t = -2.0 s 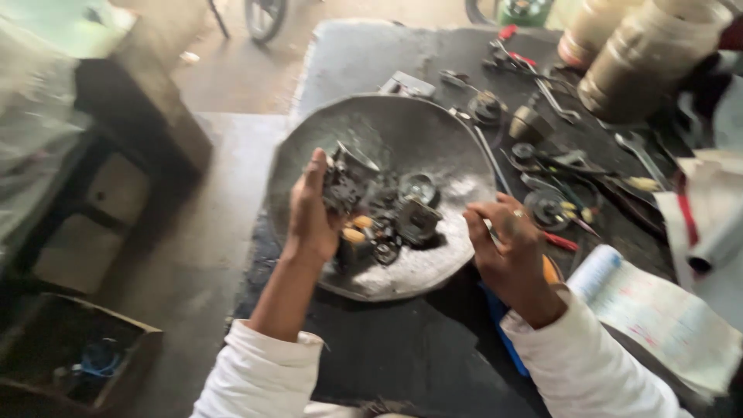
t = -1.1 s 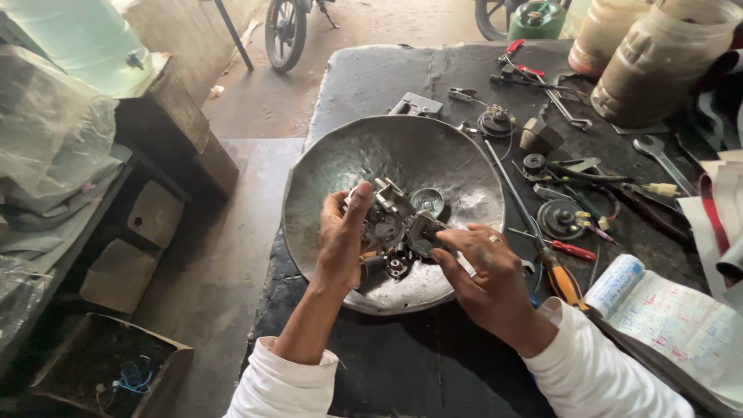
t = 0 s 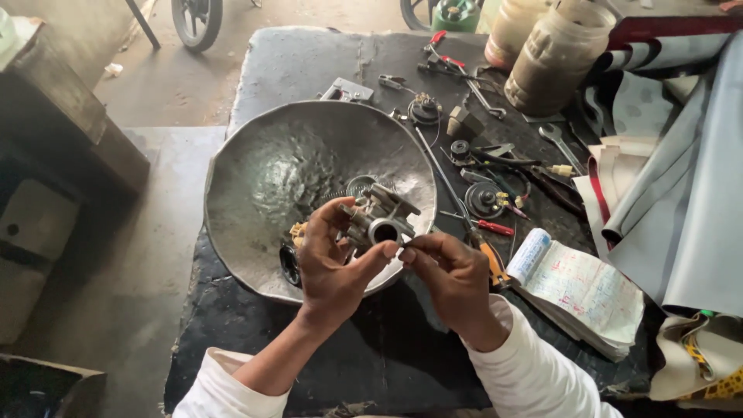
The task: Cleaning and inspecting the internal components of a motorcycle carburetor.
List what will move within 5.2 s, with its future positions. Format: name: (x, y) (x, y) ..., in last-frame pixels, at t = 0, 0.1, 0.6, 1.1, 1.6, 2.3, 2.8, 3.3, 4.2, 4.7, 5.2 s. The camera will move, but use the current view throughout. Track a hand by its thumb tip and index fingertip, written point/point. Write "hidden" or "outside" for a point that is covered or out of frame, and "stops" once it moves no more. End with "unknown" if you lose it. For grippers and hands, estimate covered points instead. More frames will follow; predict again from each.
metal carburetor body: (378, 221) (379, 223) (384, 232) (387, 230) (388, 230) (387, 229) (387, 227) (391, 222) (379, 220) (356, 238) (348, 244)
left hand: (392, 244)/(354, 201) (395, 255)/(362, 203) (404, 264)/(371, 218) (416, 260)/(373, 216) (413, 258)/(378, 218) (415, 256)/(379, 218) (410, 248)/(374, 213) (405, 261)/(380, 204) (373, 249)/(360, 200) (309, 218)/(334, 180) (316, 215)/(338, 193)
right hand: (410, 254)/(407, 248) (411, 252)/(413, 248) (416, 256)/(413, 256) (426, 253)/(418, 251) (426, 255)/(414, 250) (427, 251)/(414, 257) (422, 255)/(415, 256) (420, 249)/(418, 254) (402, 259)/(393, 265) (377, 279)/(381, 266) (373, 276)/(374, 266)

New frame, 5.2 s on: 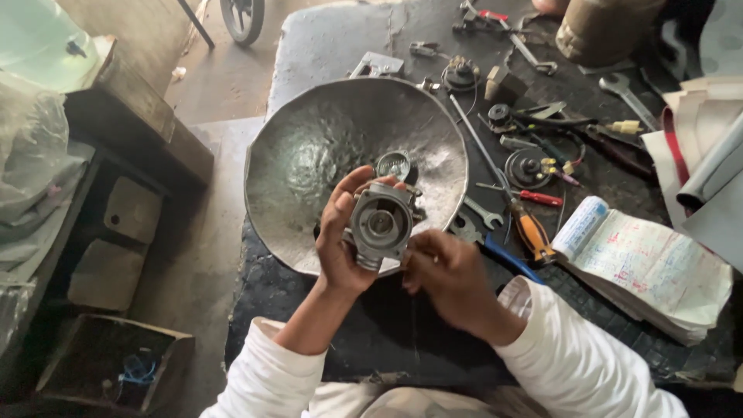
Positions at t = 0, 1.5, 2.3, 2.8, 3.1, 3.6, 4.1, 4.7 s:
metal carburetor body: (380, 224) (396, 220) (389, 216) (347, 198) (342, 197) (347, 201) (349, 202) (344, 197)
left hand: (343, 197)/(369, 170) (386, 217)/(381, 179) (398, 210)/(375, 184) (352, 189)/(327, 169) (370, 200)/(322, 165) (381, 213)/(319, 164) (383, 212)/(320, 160) (367, 208)/(319, 157)
right hand: (409, 255)/(411, 245) (410, 259)/(429, 194) (418, 245)/(426, 238) (428, 242)/(436, 236) (429, 239)/(435, 228) (431, 243)/(426, 228) (424, 245)/(427, 236) (424, 247)/(425, 236)

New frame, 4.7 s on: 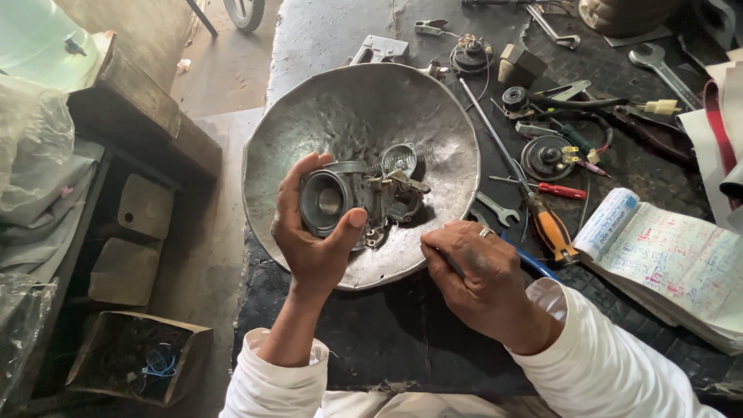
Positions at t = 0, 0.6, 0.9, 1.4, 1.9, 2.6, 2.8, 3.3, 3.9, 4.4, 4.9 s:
metal carburetor body: (338, 200) (307, 192) (305, 190) (306, 189) (312, 193) (372, 209) (376, 214) (339, 193) (322, 184) (337, 193) (345, 199)
small red screwdriver: (547, 188) (547, 188) (547, 188) (547, 188) (547, 188) (547, 188) (547, 188) (548, 189) (632, 178) (503, 250) (429, 241)
left hand: (361, 212)/(312, 158) (337, 188)/(289, 156) (326, 179)/(288, 157) (337, 185)/(284, 156) (346, 194)/(288, 153) (399, 220)/(354, 165) (398, 223)/(355, 170) (367, 194)/(322, 156) (346, 186)/(304, 148) (368, 201)/(323, 151) (379, 213)/(327, 156)
right hand: (426, 249)/(427, 239) (428, 254)/(426, 243) (428, 254)/(426, 245) (428, 256)/(428, 245) (431, 257)/(428, 244) (405, 262)/(404, 244) (410, 262)/(411, 245) (562, 181)/(563, 177) (631, 178)/(637, 171) (507, 248)/(521, 230) (442, 244)/(458, 226)

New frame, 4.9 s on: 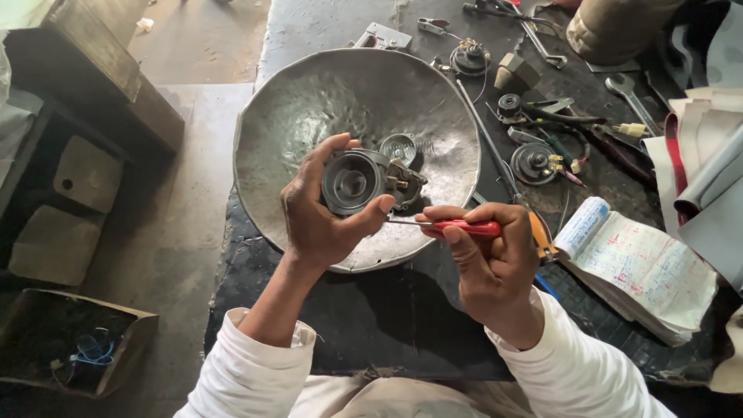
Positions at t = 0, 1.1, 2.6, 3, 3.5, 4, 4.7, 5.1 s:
metal carburetor body: (358, 182) (361, 185) (360, 189) (362, 191) (356, 187) (341, 174) (340, 183) (338, 169)
small red screwdriver: (449, 226) (444, 237) (424, 210) (407, 194) (414, 186) (435, 185) (466, 251) (441, 279)
blue-handled pliers: (539, 281) (539, 281) (539, 281) (539, 281) (539, 281) (539, 281) (539, 281) (483, 249)
left hand: (391, 199)/(344, 136) (389, 199)/(349, 139) (386, 203)/(354, 145) (389, 206)/(362, 146) (381, 200)/(353, 143) (365, 178)/(337, 140) (316, 153)/(326, 144) (315, 155)/(315, 141)
right hand: (454, 232)/(470, 217) (442, 244)/(456, 228) (411, 220)/(422, 197) (393, 210)/(405, 186) (402, 199)/(411, 177) (425, 190)/(435, 172) (450, 253)/(463, 213) (469, 277)/(489, 227)

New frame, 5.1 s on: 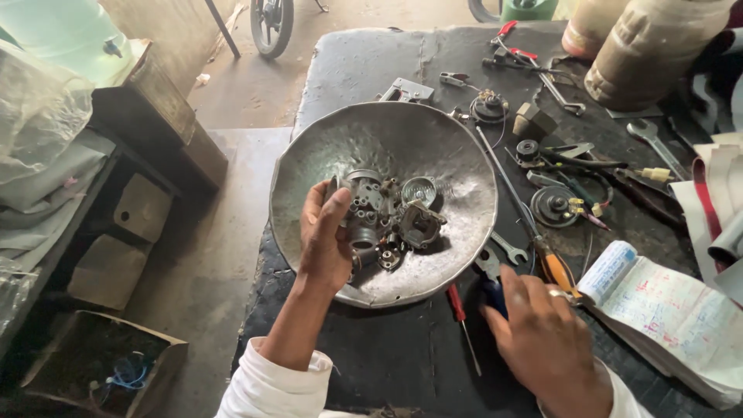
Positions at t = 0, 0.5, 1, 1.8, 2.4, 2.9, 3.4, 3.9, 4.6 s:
metal carburetor body: (362, 207) (352, 204) (347, 206) (349, 209) (354, 211) (356, 208) (344, 211) (352, 198) (364, 218)
blue-handled pliers: (497, 286) (508, 290) (501, 300) (443, 290) (444, 277) (442, 276) (510, 293) (521, 330) (521, 330)
dark grey cloth: hidden hidden hidden hidden hidden hidden (715, 295) (715, 295) outside
left hand: (343, 194)/(342, 181) (355, 200)/(325, 171) (357, 205)/(314, 164) (362, 206)/(329, 177) (367, 210)/(334, 179) (369, 209)/(336, 174) (333, 190)/(323, 175) (326, 193)/(343, 186) (331, 200)/(355, 179)
right hand: (487, 314)/(506, 265) (506, 325)/(524, 307) (502, 330)/(520, 296) (453, 334)/(443, 275) (455, 312)/(454, 261) (454, 311)/(451, 261) (505, 323)/(520, 274) (692, 333)/(732, 318) outside

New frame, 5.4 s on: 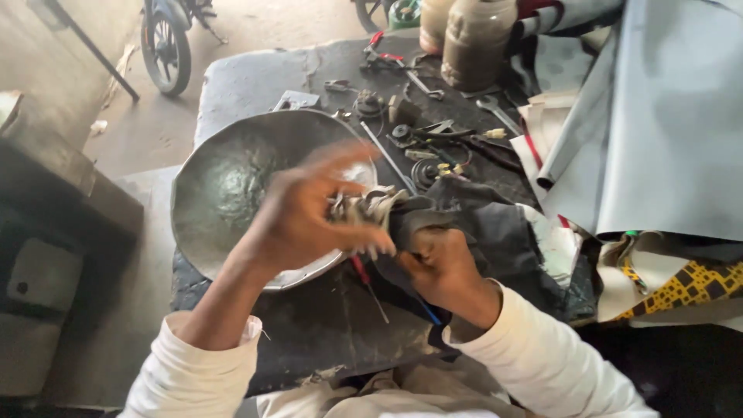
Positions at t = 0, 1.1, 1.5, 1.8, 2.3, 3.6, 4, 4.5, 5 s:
metal carburetor body: (369, 212) (371, 179) (307, 196) (299, 215) (272, 219) (277, 222) (278, 216) (284, 217) (271, 222)
dark grey cloth: (470, 238) (418, 260) (424, 226) (412, 251) (415, 240) (403, 245) (405, 244) (392, 253) (376, 265)
left hand: (388, 248)/(379, 163) (342, 182)/(315, 125) (323, 192)/(288, 168) (301, 214)/(277, 182) (239, 205)/(261, 198) (258, 217)/(272, 209) (265, 221)/(259, 202) (275, 222)/(280, 201) (253, 228)/(278, 207)
right hand: (401, 255)/(399, 253) (374, 224)/(360, 208) (354, 242)/(351, 239) (327, 264)/(312, 250) (356, 249)/(342, 231) (333, 270)/(327, 250) (329, 264)/(323, 247) (315, 286)/(302, 268) (323, 271)/(308, 247)

